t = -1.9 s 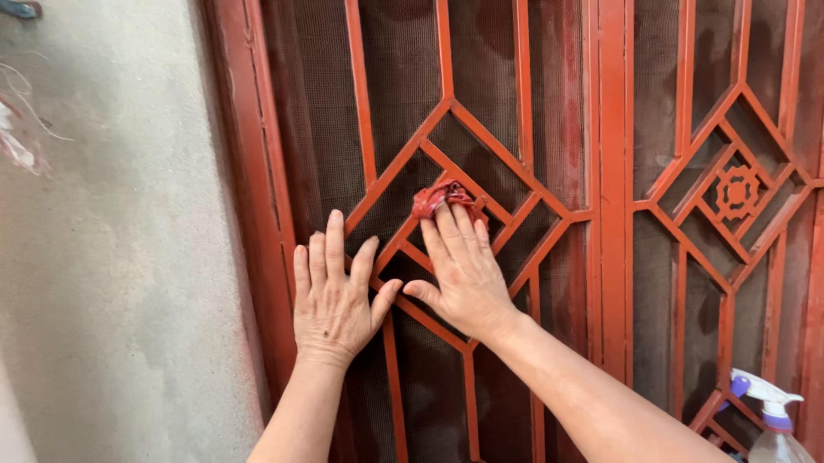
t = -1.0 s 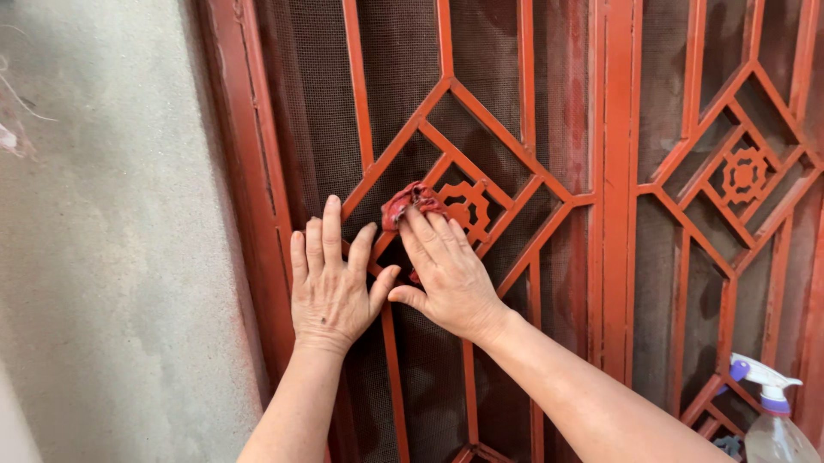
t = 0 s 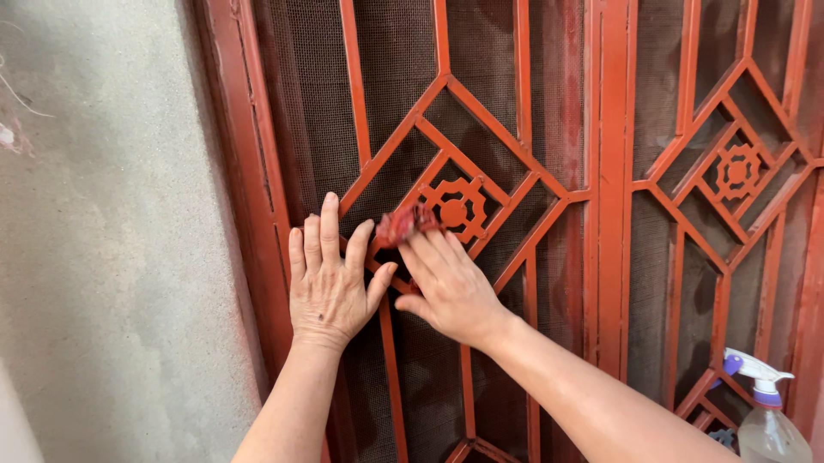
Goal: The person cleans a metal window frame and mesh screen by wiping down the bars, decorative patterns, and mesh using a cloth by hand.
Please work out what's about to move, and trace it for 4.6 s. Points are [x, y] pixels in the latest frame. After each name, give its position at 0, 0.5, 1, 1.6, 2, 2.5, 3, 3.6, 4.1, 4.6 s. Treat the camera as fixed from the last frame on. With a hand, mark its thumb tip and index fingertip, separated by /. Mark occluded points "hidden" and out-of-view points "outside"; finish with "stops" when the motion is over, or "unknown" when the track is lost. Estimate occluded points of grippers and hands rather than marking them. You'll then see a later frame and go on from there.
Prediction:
red cleaning cloth: [407, 226] [458, 279] [507, 224] [473, 315] [535, 284] [564, 179] [542, 148] [548, 150] [573, 162] [577, 162]
left hand: [393, 264]/[364, 220] [393, 267]/[365, 223] [391, 266]/[362, 222] [388, 260]/[361, 217] [554, 312]/[534, 248] [545, 192]/[564, 146] [532, 162]/[535, 119] [547, 159]/[544, 141] [571, 179]/[580, 158] [574, 176]/[582, 156]
right hand: [393, 305]/[402, 234] [482, 307]/[459, 284] [512, 249]/[505, 218] [488, 317]/[467, 298] [539, 260]/[527, 228] [609, 193]/[612, 142] [582, 195]/[601, 142] [588, 197]/[607, 144] [587, 207]/[609, 144] [582, 214]/[604, 146]

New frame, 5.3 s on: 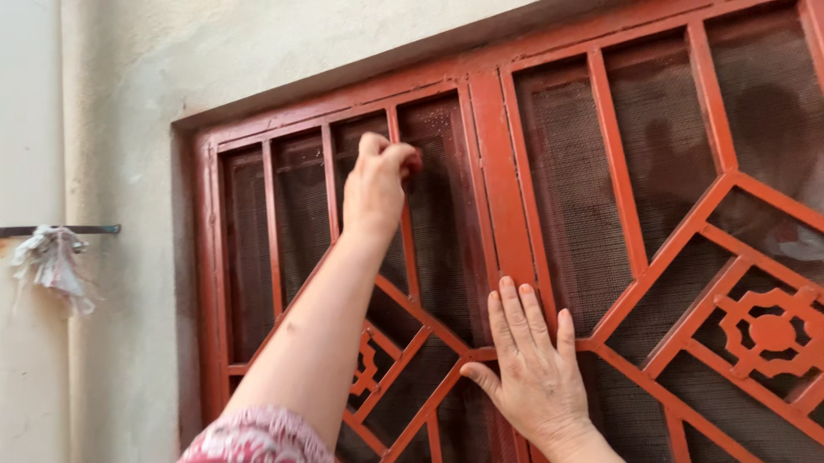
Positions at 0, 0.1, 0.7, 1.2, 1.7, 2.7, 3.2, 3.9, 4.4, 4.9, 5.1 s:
red cleaning cloth: [411, 161] [407, 135] [402, 141] [408, 195] [413, 246] [334, 234] [342, 173] [341, 161] [335, 220] [330, 183] [326, 173]
left hand: [402, 167]/[416, 157] [399, 141]/[413, 134] [402, 153]/[407, 138] [411, 206]/[415, 191] [414, 257]/[421, 239] [337, 241]/[343, 225] [338, 176]/[345, 172] [352, 167]/[344, 169] [356, 234]/[351, 232] [356, 202]/[348, 192] [361, 180]/[339, 151]
right hand: [464, 368]/[496, 296] [465, 368]/[497, 297] [466, 366]/[496, 295] [466, 365]/[493, 298] [466, 366]/[490, 300] [437, 260]/[459, 197] [444, 255]/[464, 197] [455, 254]/[469, 206] stops

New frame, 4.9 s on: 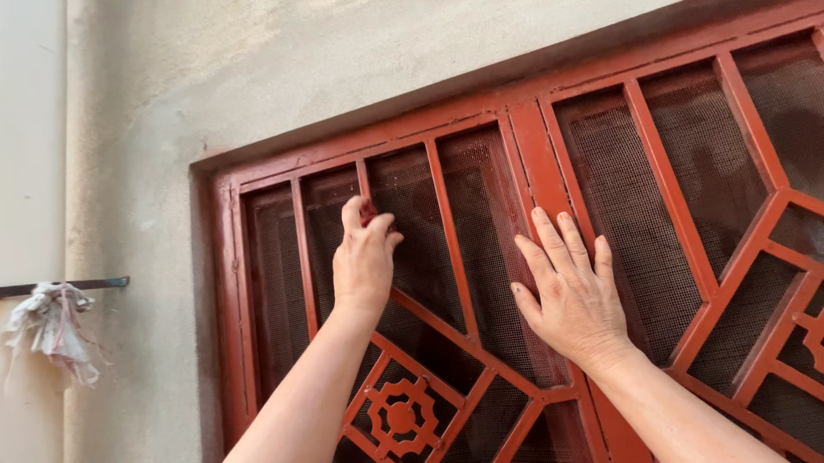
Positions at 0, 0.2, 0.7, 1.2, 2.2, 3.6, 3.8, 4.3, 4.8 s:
red cleaning cloth: [369, 217] [364, 207] [350, 184] [351, 210] [380, 263] [418, 303] [417, 298] [438, 327] [406, 351]
left hand: [399, 236]/[388, 226] [398, 213]/[373, 185] [388, 190]/[363, 158] [379, 230]/[364, 184] [398, 282]/[391, 251] [417, 331]/[443, 313] [410, 321]/[432, 302] [416, 347]/[446, 313] [417, 388]/[437, 364]
right hand: [514, 286]/[522, 238] [515, 286]/[522, 237] [516, 286]/[524, 238] [516, 287]/[523, 239] [527, 309]/[527, 263] [533, 323]/[529, 280] stops

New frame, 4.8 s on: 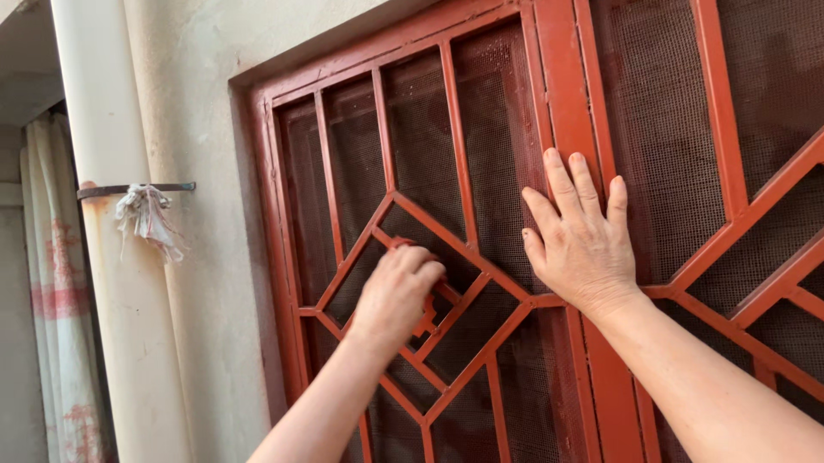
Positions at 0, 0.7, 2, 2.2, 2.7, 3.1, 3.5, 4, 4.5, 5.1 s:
red cleaning cloth: [407, 251] [409, 252] [392, 208] [394, 208] [387, 229] [382, 246] [371, 247] [340, 195] [344, 162] [348, 125]
left hand: [414, 282]/[435, 264] [419, 282]/[436, 266] [395, 214]/[382, 197] [401, 212]/[380, 204] [394, 206]/[387, 205] [370, 223]/[369, 209] [362, 244]/[361, 214] [328, 197]/[323, 165] [353, 147]/[332, 113] [342, 125]/[329, 86]
right hand: [527, 232]/[530, 192] [536, 227]/[531, 191] [473, 234]/[512, 180] [473, 234]/[511, 183] [476, 234]/[506, 189] [476, 236]/[505, 191] [475, 236]/[506, 191] [478, 240]/[506, 194] [486, 239]/[504, 196] [486, 241]/[500, 200]

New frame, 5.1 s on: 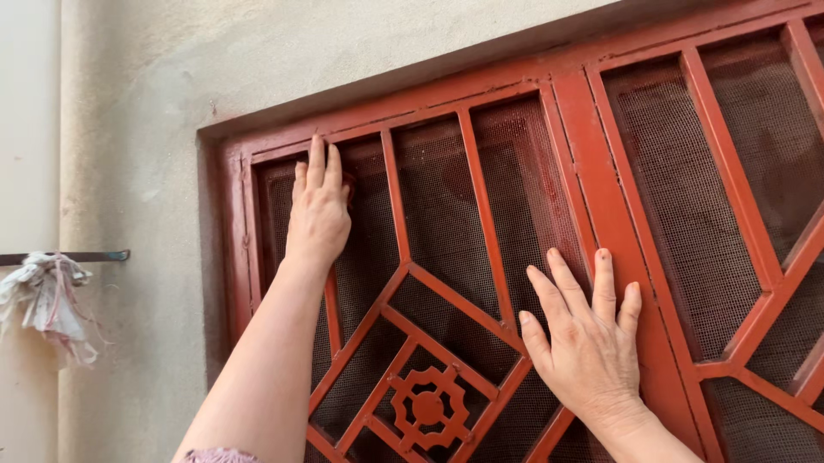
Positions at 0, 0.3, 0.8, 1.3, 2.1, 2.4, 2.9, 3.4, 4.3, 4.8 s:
red cleaning cloth: [345, 186] [349, 211] [360, 303] [303, 330] outside outside outside [677, 346] [652, 428] outside
left hand: [339, 186]/[327, 144] [342, 222]/[338, 182] [355, 330]/[362, 296] [290, 361]/[301, 323] outside outside outside [625, 436]/[587, 352] [621, 438]/[583, 356] [615, 437]/[573, 356]
right hand: [525, 317]/[536, 270] [527, 320]/[537, 272] [512, 366]/[526, 300] [588, 386]/[569, 307] outside outside outside [692, 373]/[684, 324] outside/[654, 407] outside

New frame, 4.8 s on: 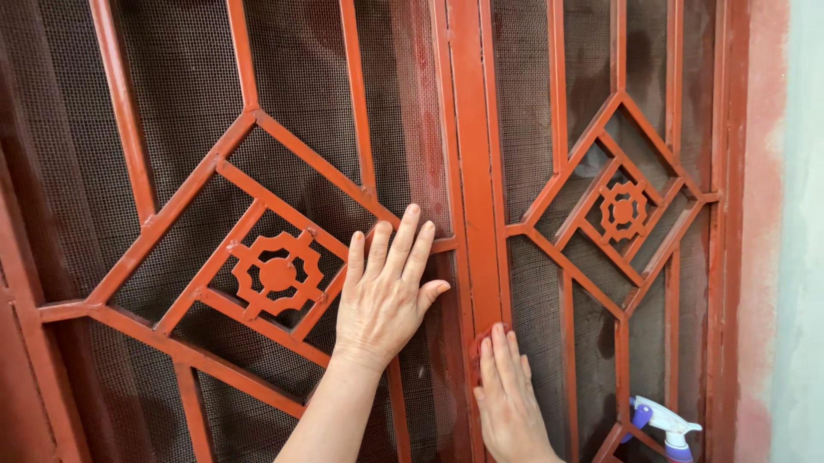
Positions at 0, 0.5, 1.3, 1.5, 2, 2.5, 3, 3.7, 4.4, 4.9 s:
red cleaning cloth: [480, 351] [472, 320] [455, 289] [476, 298] [477, 247] [483, 225] [489, 239] [505, 268] [515, 250] [529, 265]
left hand: [450, 283]/[426, 221] [433, 282]/[409, 226] [423, 285]/[397, 228] [424, 286]/[397, 229] [421, 285]/[397, 236] [416, 282]/[399, 240] [413, 281]/[398, 238] [415, 281]/[400, 240] [412, 279]/[398, 243] [408, 278]/[396, 247]
right hand: [479, 388]/[489, 339] [492, 334]/[480, 293] [446, 190]/[445, 167] [433, 227]/[434, 213] [443, 180]/[430, 168] [447, 149]/[429, 146] [456, 170]/[434, 168] [495, 206]/[482, 192] [512, 169]/[513, 167] [512, 172]/[513, 152]

